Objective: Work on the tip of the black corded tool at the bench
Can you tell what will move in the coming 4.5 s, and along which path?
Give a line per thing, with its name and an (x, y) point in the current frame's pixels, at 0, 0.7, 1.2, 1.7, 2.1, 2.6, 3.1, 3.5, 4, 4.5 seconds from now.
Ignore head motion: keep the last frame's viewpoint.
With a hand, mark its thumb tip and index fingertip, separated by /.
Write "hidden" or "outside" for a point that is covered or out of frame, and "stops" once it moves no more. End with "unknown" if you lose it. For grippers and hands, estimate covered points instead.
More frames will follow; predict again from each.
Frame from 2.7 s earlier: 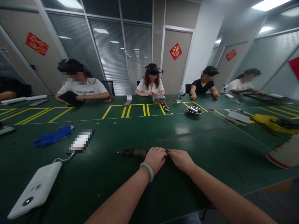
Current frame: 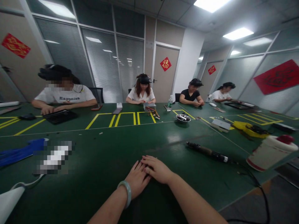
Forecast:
black corded electric screwdriver: (207, 152) (207, 152) (204, 152) (137, 164) (133, 163) (131, 164) (122, 164) stops
right hand: (146, 170)/(141, 161) (211, 147)/(215, 144) (216, 150)/(216, 152) (156, 154)/(152, 152) (168, 170)/(168, 163) (167, 147)/(167, 148) (155, 165)/(153, 165) (153, 160)/(152, 161) (152, 166)/(152, 167) (151, 167)/(151, 167)

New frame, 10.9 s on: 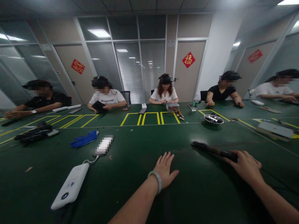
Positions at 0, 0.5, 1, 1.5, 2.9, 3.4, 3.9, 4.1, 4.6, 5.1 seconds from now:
left hand: (178, 171)/(174, 156) (173, 162)/(171, 149) (173, 172)/(171, 160) (173, 173)/(174, 162) (178, 171)/(179, 169) stops

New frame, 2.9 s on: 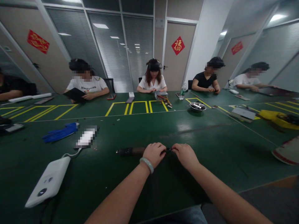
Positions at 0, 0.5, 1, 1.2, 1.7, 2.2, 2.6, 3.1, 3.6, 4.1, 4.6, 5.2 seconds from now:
black corded electric screwdriver: (142, 151) (141, 151) (141, 151) (140, 151) (141, 151) (141, 151) (141, 151) (180, 141) (212, 139) stops
left hand: (165, 153)/(166, 151) (165, 153)/(166, 151) (165, 153)/(165, 151) (165, 153)/(165, 151) (165, 153)/(166, 151) (165, 152)/(165, 151) (166, 154)/(167, 148) (160, 149)/(164, 144) (165, 157)/(164, 145) (162, 157)/(164, 145) (161, 155)/(164, 145) unknown
right hand: (173, 150)/(172, 150) (171, 151)/(169, 152) (172, 152)/(171, 153) (171, 153)/(171, 153) (171, 152)/(170, 153) (170, 151)/(167, 150) (170, 149)/(168, 150) (207, 142)/(208, 144) (227, 137)/(228, 137) (153, 152)/(148, 145) (154, 150)/(150, 144) (231, 138)/(230, 138)

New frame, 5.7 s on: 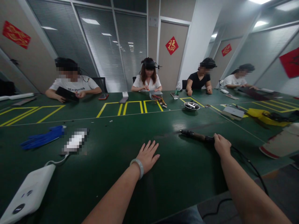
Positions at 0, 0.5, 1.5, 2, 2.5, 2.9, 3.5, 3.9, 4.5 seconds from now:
black corded electric screwdriver: (201, 138) (146, 147) (136, 152) stops
left hand: (159, 155)/(159, 144) (164, 156)/(164, 139) (159, 158)/(161, 153) (161, 157)/(161, 153) (161, 157)/(162, 155) stops
right hand: (216, 135)/(214, 140) (164, 145)/(159, 142) (172, 151)/(174, 150) (178, 160)/(178, 158) (170, 148)/(169, 149) (169, 157)/(168, 157) (167, 158)/(168, 158) (167, 156)/(168, 157) (167, 156)/(167, 156)

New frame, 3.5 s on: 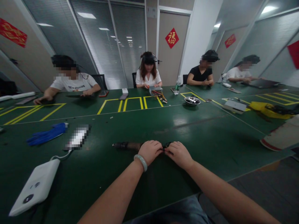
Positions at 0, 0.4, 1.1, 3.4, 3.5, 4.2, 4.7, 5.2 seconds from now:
black corded electric screwdriver: (138, 147) (137, 147) (137, 146) (208, 133) (208, 133) (208, 133) (208, 134) (193, 137)
left hand: (162, 151)/(162, 149) (161, 151)/(162, 149) (160, 150)/(162, 149) (157, 151)/(160, 140) unknown
right hand: (166, 151)/(167, 152) (166, 150)/(167, 151) (166, 149)/(167, 150) (143, 154)/(137, 149) (144, 154)/(137, 149) (179, 130)/(178, 123) (222, 131)/(220, 133) (208, 132)/(203, 136)

